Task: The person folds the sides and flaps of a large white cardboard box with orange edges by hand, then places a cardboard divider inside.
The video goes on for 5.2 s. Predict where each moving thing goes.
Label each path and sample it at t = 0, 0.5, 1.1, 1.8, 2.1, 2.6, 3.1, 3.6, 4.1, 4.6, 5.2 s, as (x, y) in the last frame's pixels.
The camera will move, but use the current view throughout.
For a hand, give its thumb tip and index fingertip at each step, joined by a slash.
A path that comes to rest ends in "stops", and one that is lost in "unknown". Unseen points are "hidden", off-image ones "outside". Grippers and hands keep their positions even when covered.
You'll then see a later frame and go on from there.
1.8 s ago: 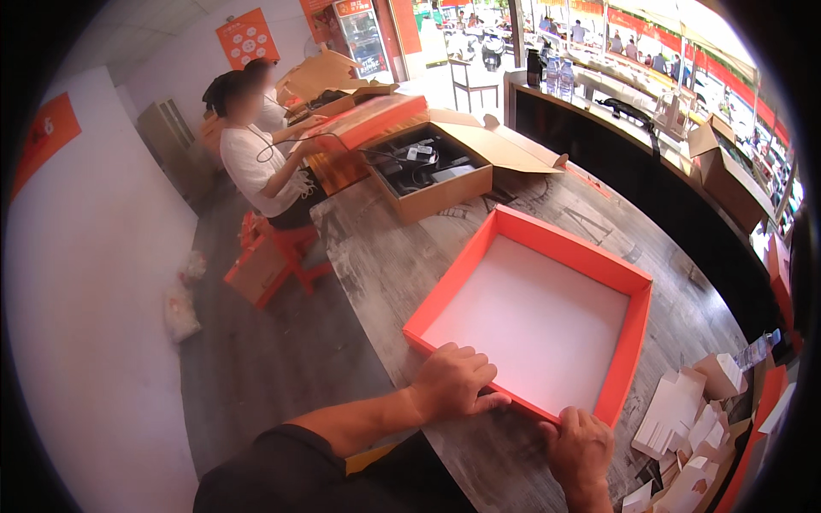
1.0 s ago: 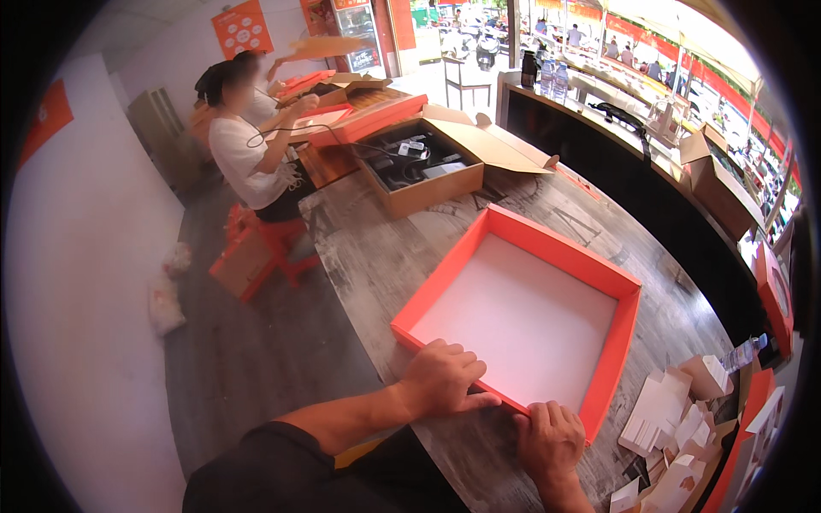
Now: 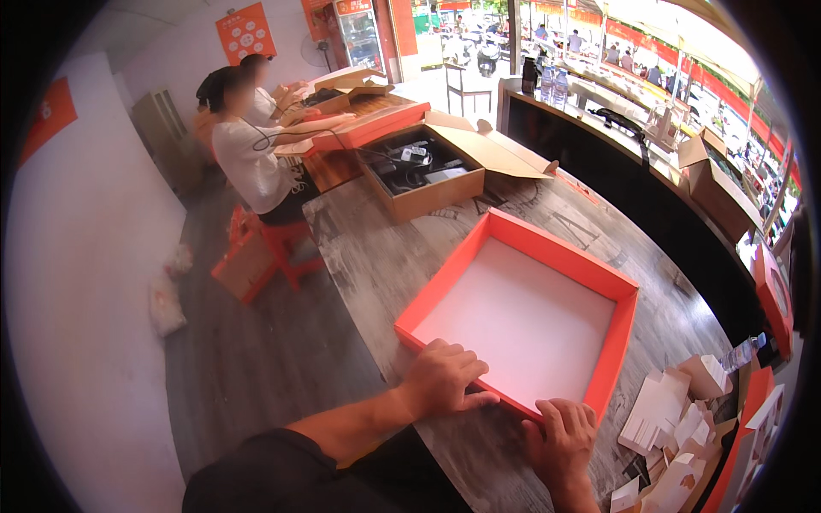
white cardboard box with orange sides: (520, 321) (521, 320) (522, 319) (522, 321) (522, 320) (525, 321) (527, 318) (527, 322) (513, 342) (506, 346) (513, 337)
left hand: (495, 398)/(482, 369) (503, 409)/(499, 385) (500, 403)/(501, 378) (467, 376)/(452, 353) (468, 374)/(452, 354) (466, 379)/(451, 355) (468, 378)/(459, 350) (510, 419)/(499, 393) (459, 402)/(439, 381) (453, 371)/(434, 358) (457, 364)/(462, 340)
right hand: (531, 419)/(540, 402) (529, 419)/(535, 405) (527, 417)/(534, 407) (529, 415)/(535, 404) (528, 416)/(535, 405) (536, 437)/(543, 420) (528, 430)/(542, 427) (522, 429)/(538, 423) (526, 475)/(536, 438) (524, 446)/(550, 437) (505, 434)/(507, 426)

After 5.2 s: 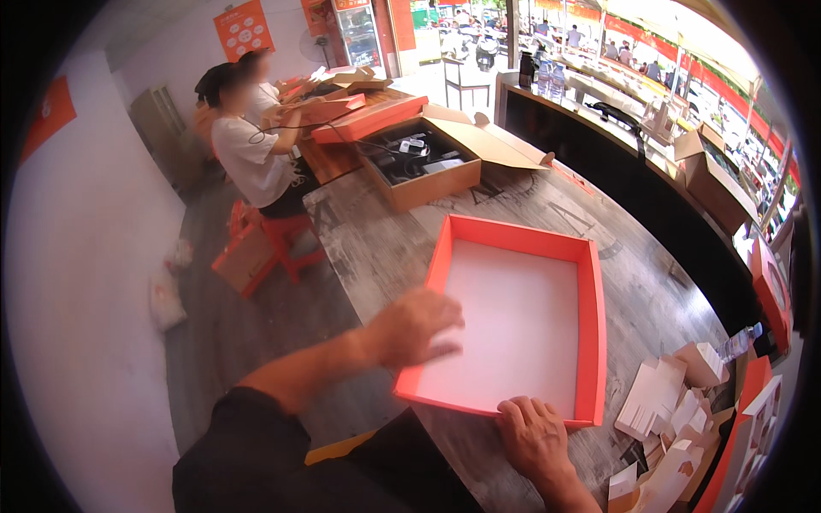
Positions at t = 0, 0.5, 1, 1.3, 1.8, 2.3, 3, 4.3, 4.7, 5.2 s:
white cardboard box with orange sides: (508, 323) (507, 327) (514, 324) (517, 325) (524, 323) (524, 324) (530, 338) (521, 334) (520, 334) (504, 327)
white cardboard divider with compartments: (753, 433) (753, 433) (753, 433) (753, 433) (753, 433) (753, 433) (753, 433) hidden (770, 328) (533, 348)
left hand: (453, 350)/(458, 326) (429, 408)/(430, 394) (433, 394)/(433, 383) (439, 397)/(435, 382) (449, 400)/(446, 381) (456, 410)/(452, 388) (437, 402)/(438, 386) (454, 397)/(443, 376) (456, 399)/(449, 379) (419, 400)/(422, 339)
right hand: (502, 419)/(503, 411) (536, 426)/(541, 427) (518, 434)/(533, 432) (510, 438)/(532, 436) (512, 444)/(536, 442) (522, 441)/(545, 441) (549, 439)/(569, 435) unknown

